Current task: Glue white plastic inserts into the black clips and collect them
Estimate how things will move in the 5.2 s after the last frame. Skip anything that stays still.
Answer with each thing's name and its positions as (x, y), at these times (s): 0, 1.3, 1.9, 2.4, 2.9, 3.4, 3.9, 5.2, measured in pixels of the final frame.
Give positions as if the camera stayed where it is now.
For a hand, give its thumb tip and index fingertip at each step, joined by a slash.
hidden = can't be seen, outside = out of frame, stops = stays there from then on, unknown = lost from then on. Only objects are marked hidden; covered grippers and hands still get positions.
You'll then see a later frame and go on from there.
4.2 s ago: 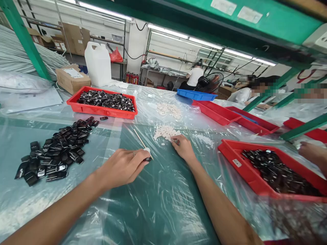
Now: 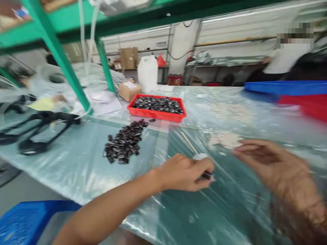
translucent glue bottle: (200, 158) (200, 158) (200, 158) (200, 158) (200, 158) (200, 158) (201, 162) (216, 155)
black plastic clip: (206, 176) (213, 181) (195, 169) (184, 161) hidden hidden hidden hidden
left hand: (211, 185)/(209, 177) (214, 187)/(203, 181) (203, 180)/(202, 182) (191, 159)/(184, 169) (169, 102)/(165, 98) (144, 126)/(142, 122) (155, 135)/(154, 131) (197, 148)/(194, 149)
right hand: (227, 151)/(235, 150) (218, 179)/(220, 177) (218, 182)/(219, 179) (229, 148)/(226, 149) (216, 153)/(213, 152) (215, 158)/(208, 154) (210, 167)/(203, 162) (212, 164)/(216, 156)

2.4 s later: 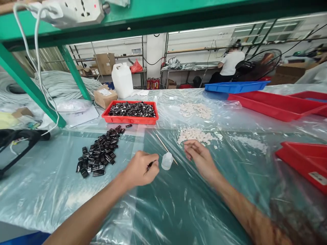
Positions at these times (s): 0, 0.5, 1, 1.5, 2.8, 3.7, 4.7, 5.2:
translucent glue bottle: (167, 161) (167, 161) (167, 161) (167, 162) (175, 155) (175, 155) (179, 160) (179, 160)
black plastic clip: hidden hidden hidden hidden (154, 148) (154, 149) (158, 152) (159, 153)
left hand: (156, 162)/(151, 172) (139, 109)/(136, 105) (119, 135)/(117, 131) (131, 141)/(130, 137) (161, 150)/(162, 151) (158, 152)/(160, 151) (158, 153)/(163, 153) (159, 154)/(164, 153)
right hand: (185, 146)/(184, 146) (180, 151)/(178, 150) (180, 155)/(175, 153) (176, 164)/(170, 161) (176, 161)/(178, 154) (178, 161)/(176, 152) (183, 168)/(181, 158) (183, 166)/(179, 158)

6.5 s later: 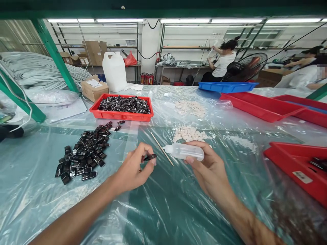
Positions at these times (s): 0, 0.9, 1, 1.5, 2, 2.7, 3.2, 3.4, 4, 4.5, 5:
translucent glue bottle: (185, 152) (183, 154) (181, 155) (181, 157) (181, 160) (181, 161) (181, 145) (165, 160) stops
black plastic clip: (150, 157) (155, 155) (153, 154) (156, 155) (157, 155) (157, 154) (156, 153) (148, 146) (161, 162) (165, 165) (164, 170)
small white plastic insert: hidden hidden hidden hidden hidden hidden hidden hidden hidden (177, 163) (168, 168)
left hand: (153, 160)/(152, 158) (152, 158)/(159, 155) (150, 157)/(158, 154) (151, 157)/(162, 153) (150, 156)/(161, 152) (151, 157)/(162, 152) (151, 156)/(160, 151) (147, 149)/(153, 145) (159, 166)/(166, 164) (165, 170)/(169, 168) (166, 172)/(170, 175)
right hand: (185, 156)/(187, 145) (181, 159)/(184, 147) (179, 160)/(182, 148) (179, 164)/(182, 150) (182, 166)/(182, 156) (183, 169)/(182, 158) (176, 152)/(175, 144) (162, 167)/(163, 158) (185, 146)/(185, 147) (181, 167)/(178, 163) (173, 172)/(169, 172)

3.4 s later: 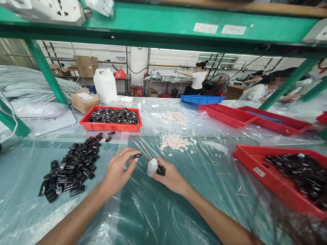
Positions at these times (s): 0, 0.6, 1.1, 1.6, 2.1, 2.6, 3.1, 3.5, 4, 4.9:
black plastic clip: (137, 156) (148, 170) (152, 172) (151, 177) (151, 175) (153, 183) (152, 181) (150, 179) (149, 178) (153, 180)
small white plastic insert: hidden hidden (161, 168) (154, 174) (155, 173) (159, 183) (158, 178) hidden hidden hidden
tiny translucent plastic insert: hidden hidden hidden hidden hidden hidden (171, 155) (155, 174) (155, 174) (157, 176)
left hand: (136, 158)/(141, 154) (147, 174)/(153, 171) (152, 176)/(156, 174) (152, 178)/(156, 181) (152, 178)/(157, 176) (152, 186)/(159, 185) (153, 185)/(158, 184) (152, 182)/(157, 181) (153, 182)/(156, 182) (157, 182)/(159, 185)
right hand: (150, 175)/(151, 166) (170, 154)/(170, 154) (164, 172)/(161, 169) (158, 178)/(154, 177) (167, 160)/(163, 159) (212, 142)/(215, 140) (173, 157)/(171, 156) (165, 180)/(153, 173) (164, 177)/(153, 177) (164, 180)/(157, 181)

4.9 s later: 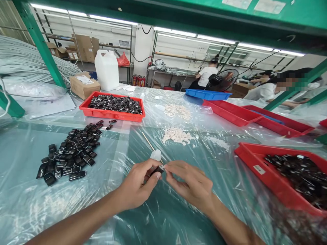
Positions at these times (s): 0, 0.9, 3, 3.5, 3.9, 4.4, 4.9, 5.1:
translucent glue bottle: (156, 156) (156, 156) (156, 156) (156, 156) (156, 156) (157, 158) (165, 158) (166, 158)
black plastic clip: (109, 127) (109, 127) (109, 127) (109, 127) (113, 132) (137, 148) (144, 153) (144, 154)
left hand: (162, 173)/(163, 176) (163, 177)/(167, 178) (145, 156)/(137, 167) unknown
right hand: (169, 171)/(163, 171) (170, 180)/(165, 180) (183, 142)/(180, 138) (175, 145)/(169, 141) (170, 155)/(165, 152) (158, 162)/(156, 153) (163, 162)/(159, 150) (165, 163)/(160, 151)

